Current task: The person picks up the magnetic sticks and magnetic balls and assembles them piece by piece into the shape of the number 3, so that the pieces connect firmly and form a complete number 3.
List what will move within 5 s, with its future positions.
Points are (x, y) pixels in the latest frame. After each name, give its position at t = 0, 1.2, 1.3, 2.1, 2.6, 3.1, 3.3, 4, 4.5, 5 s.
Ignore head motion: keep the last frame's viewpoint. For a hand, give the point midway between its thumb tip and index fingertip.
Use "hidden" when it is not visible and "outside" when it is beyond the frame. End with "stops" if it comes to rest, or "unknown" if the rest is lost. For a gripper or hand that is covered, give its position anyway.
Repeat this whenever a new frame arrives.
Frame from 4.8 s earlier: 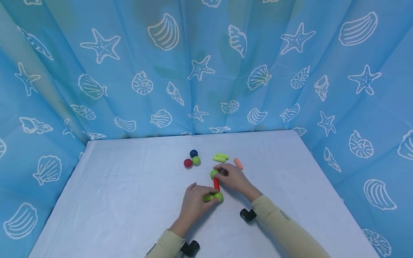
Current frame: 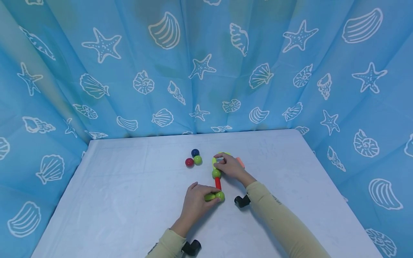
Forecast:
green magnetic ball: (198, 161) (198, 161) (198, 161) (198, 161) (198, 161) (198, 160) (198, 161) (202, 158) (209, 153) (213, 153)
right hand: (217, 160) (217, 159) (217, 159) (214, 153) (205, 155) (200, 159) (201, 160) (204, 157) (212, 152) (216, 151)

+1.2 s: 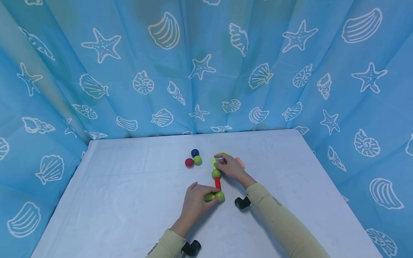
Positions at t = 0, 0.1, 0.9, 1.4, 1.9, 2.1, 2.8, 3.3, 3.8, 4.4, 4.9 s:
green magnetic ball: (198, 161) (198, 161) (198, 161) (198, 161) (197, 160) (198, 161) (202, 159) (209, 153) (213, 153) stops
right hand: (217, 159) (217, 159) (214, 153) (205, 155) (200, 159) (201, 160) (204, 157) (211, 152) (216, 151) stops

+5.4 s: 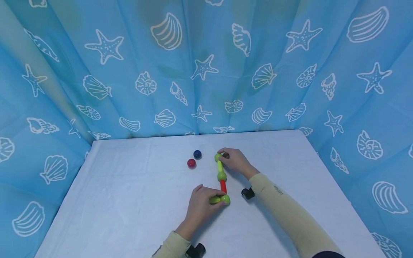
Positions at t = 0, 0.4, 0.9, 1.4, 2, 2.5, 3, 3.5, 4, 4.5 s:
yellow-green magnetic stick: (229, 154) (229, 154) (229, 154) (229, 155) (230, 157) (230, 160) (230, 161) (230, 159) (227, 154) (215, 154)
right hand: (221, 154) (222, 155) (224, 154) (231, 154) (232, 157) (233, 161) (233, 161) (234, 159) (231, 154) (220, 153)

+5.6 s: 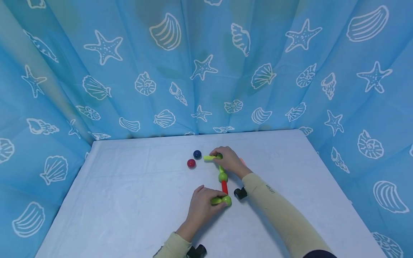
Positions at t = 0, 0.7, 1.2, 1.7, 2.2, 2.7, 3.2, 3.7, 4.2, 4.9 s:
left hand: (230, 195) (230, 196) (230, 195) (229, 196) (230, 196) (229, 195) (210, 176) (197, 157) (200, 153) (202, 154)

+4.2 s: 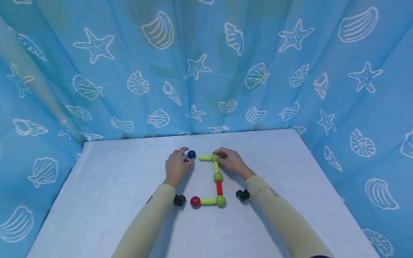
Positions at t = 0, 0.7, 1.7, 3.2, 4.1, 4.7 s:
right hand: (217, 155) (217, 155) (217, 156) (218, 155) (236, 157) (237, 165)

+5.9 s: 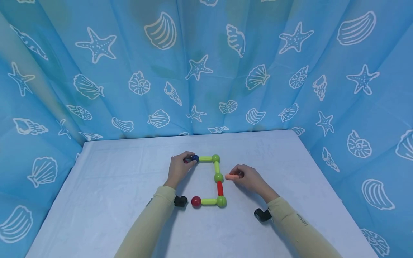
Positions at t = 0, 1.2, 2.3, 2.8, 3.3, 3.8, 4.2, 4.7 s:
pink magnetic stick: (232, 177) (209, 173) (207, 178) stops
right hand: (234, 175) (214, 173) (211, 176) (211, 176) (216, 174) (220, 175) stops

